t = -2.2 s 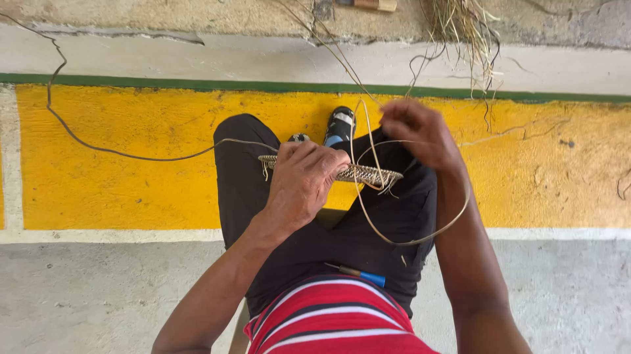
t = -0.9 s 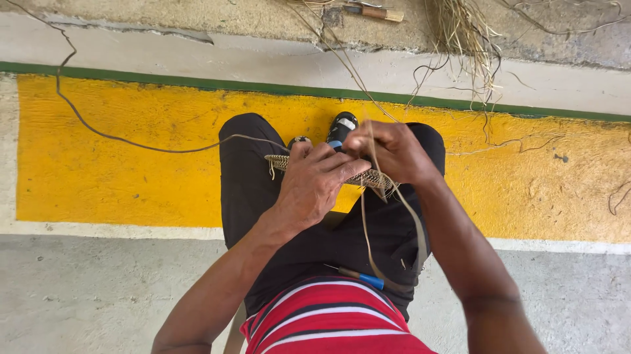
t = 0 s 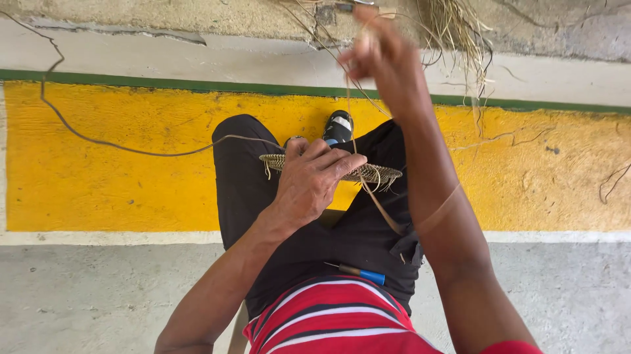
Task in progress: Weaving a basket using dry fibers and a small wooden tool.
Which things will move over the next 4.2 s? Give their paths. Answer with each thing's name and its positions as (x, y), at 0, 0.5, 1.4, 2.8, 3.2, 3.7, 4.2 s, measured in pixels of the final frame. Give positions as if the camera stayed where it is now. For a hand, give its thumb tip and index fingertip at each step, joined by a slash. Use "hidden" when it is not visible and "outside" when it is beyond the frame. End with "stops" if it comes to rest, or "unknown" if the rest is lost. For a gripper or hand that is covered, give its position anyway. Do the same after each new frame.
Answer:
blue-handled wooden awl: (361, 273) (361, 273) (361, 273) (385, 205) (382, 196) stops
long pale fiber strand: (402, 231) (382, 263) (371, 184) (257, 124) (255, 119) (225, 173) (244, 181)
left hand: (342, 172)/(363, 155) (342, 175)/(364, 158) (349, 148)/(347, 141) (364, 171)/(359, 157) (365, 168)/(361, 156) (322, 183)/(302, 179) (367, 172)/(351, 154)
right hand: (358, 39)/(355, 18) (366, 38)/(356, 53) (372, 191)/(375, 185) (375, 203)/(380, 178) (367, 199)/(372, 176) (368, 198)/(370, 171) (381, 192)/(376, 169)

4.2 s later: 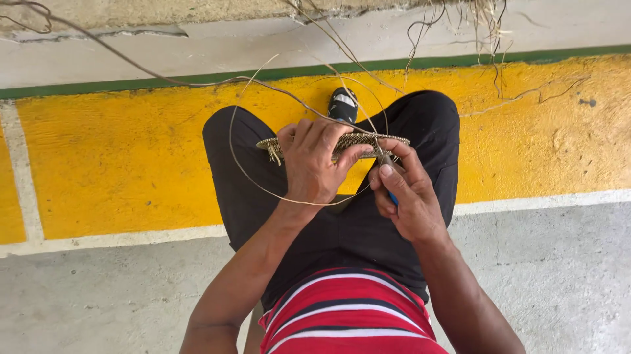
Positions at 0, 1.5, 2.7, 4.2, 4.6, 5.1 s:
blue-handled wooden awl: (387, 171) (389, 173) (376, 168) (371, 167) (371, 175) (369, 169)
long pale fiber strand: (240, 167) (222, 148) (229, 150) (225, 147) (227, 136) (229, 142)
left hand: (369, 148)/(350, 130) (366, 147)/(355, 136) (360, 151)/(351, 137) (351, 149)/(345, 138) stops
right hand: (387, 169)/(381, 145) (376, 176)/(376, 147) (373, 171)/(365, 149) (369, 174)/(367, 147) (361, 179)/(362, 148) (363, 175)/(363, 149)

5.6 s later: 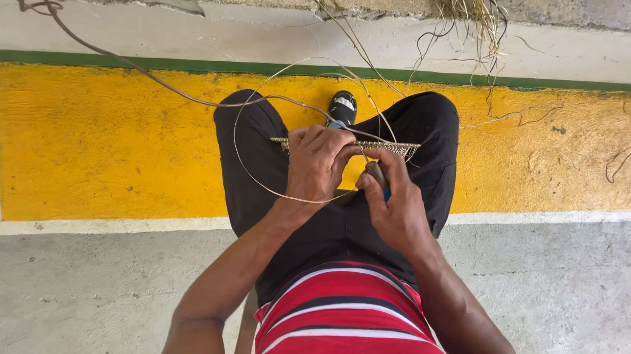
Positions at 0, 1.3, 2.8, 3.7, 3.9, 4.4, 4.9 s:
blue-handled wooden awl: (377, 175) (386, 176) (381, 169) (374, 168) (372, 170) (371, 168) (372, 161)
long pale fiber strand: (235, 133) (255, 126) (297, 139) (307, 119) (319, 125) (330, 120) (343, 115)
left hand: (357, 149)/(352, 138) (365, 148)/(355, 133) (360, 144)/(356, 132) (345, 146)/(349, 131) (344, 144)/(344, 128) (348, 139)/(343, 127) (350, 137)/(346, 127)
right hand: (368, 180)/(374, 152) (377, 179)/(377, 149) (373, 176)/(369, 150) (365, 174)/(369, 147) (366, 174)/(367, 141) (361, 171)/(361, 139) (365, 167)/(364, 139)

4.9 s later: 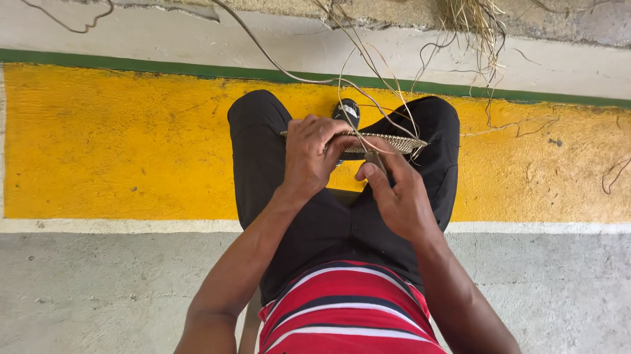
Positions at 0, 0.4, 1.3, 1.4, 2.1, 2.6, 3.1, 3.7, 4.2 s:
round woven basket: (354, 144) (369, 134) (368, 160) (366, 158) (365, 156) (359, 157) stops
blue-handled wooden awl: (375, 162) (385, 262) stops
long pale fiber strand: (348, 118) (417, 87) (295, 116) (277, 121) (267, 173) (270, 175) (291, 170) (352, 143) (519, 200)
left hand: (354, 140)/(350, 130) (360, 114)/(349, 105) (372, 190)/(370, 171) (366, 189)/(363, 178) (372, 179)/(354, 174) (368, 181)/(358, 168) (373, 164)/(381, 155) (389, 159)/(387, 135) (377, 138)/(374, 135)
right hand: (368, 169)/(367, 142) (389, 266)/(388, 250) (385, 189)/(388, 174) (384, 187)/(392, 174) (379, 183)/(381, 176) (380, 181)/(386, 169) (387, 168)/(400, 144) (391, 160)/(382, 159) (558, 212)/(546, 213)

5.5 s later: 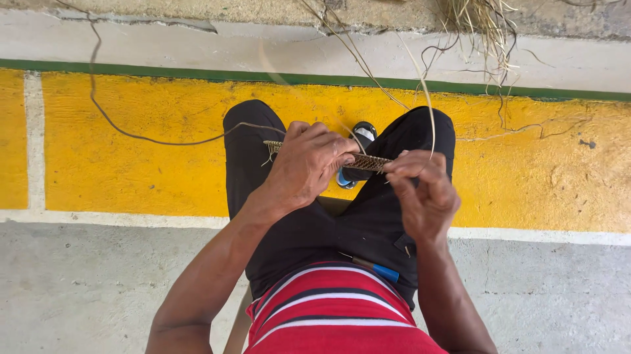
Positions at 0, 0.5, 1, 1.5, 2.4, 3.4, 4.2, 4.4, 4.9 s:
long pale fiber strand: (430, 108) (353, 130) (329, 117) (334, 166) (429, 192) (434, 70) (409, 114) (424, 211) (413, 188)
left hand: (351, 161)/(357, 147) (347, 158)/(362, 135) (352, 154)/(368, 128) (343, 161)/(374, 134) (343, 158)/(368, 135) (345, 143)/(343, 121) (351, 144)/(358, 134) (354, 142)/(358, 136) (348, 142)/(363, 124)
right hand: (389, 177)/(398, 175) (370, 173)/(379, 171) (367, 164)/(377, 157) (366, 137)/(363, 135) outside (383, 157)/(393, 157) (400, 143)/(401, 127) (389, 120)/(385, 110) (381, 138)/(380, 128)

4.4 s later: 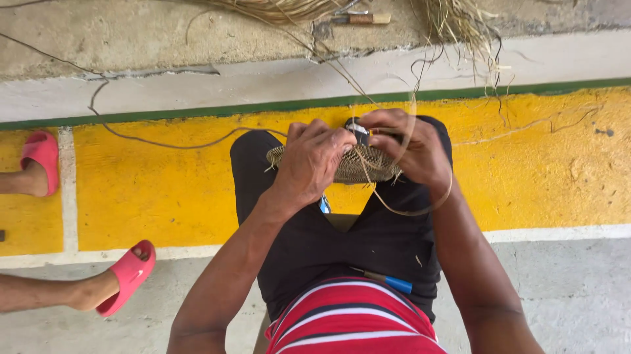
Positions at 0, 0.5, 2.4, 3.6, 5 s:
long pale fiber strand: (424, 208) (410, 187) hidden (436, 278) (448, 112)
left hand: (349, 149)/(352, 143) (345, 150)/(356, 132) (348, 152)/(359, 134) (348, 156)/(362, 141) (344, 143)/(351, 120)
right hand: (381, 126)/(375, 116) (374, 143)/(371, 134) unknown

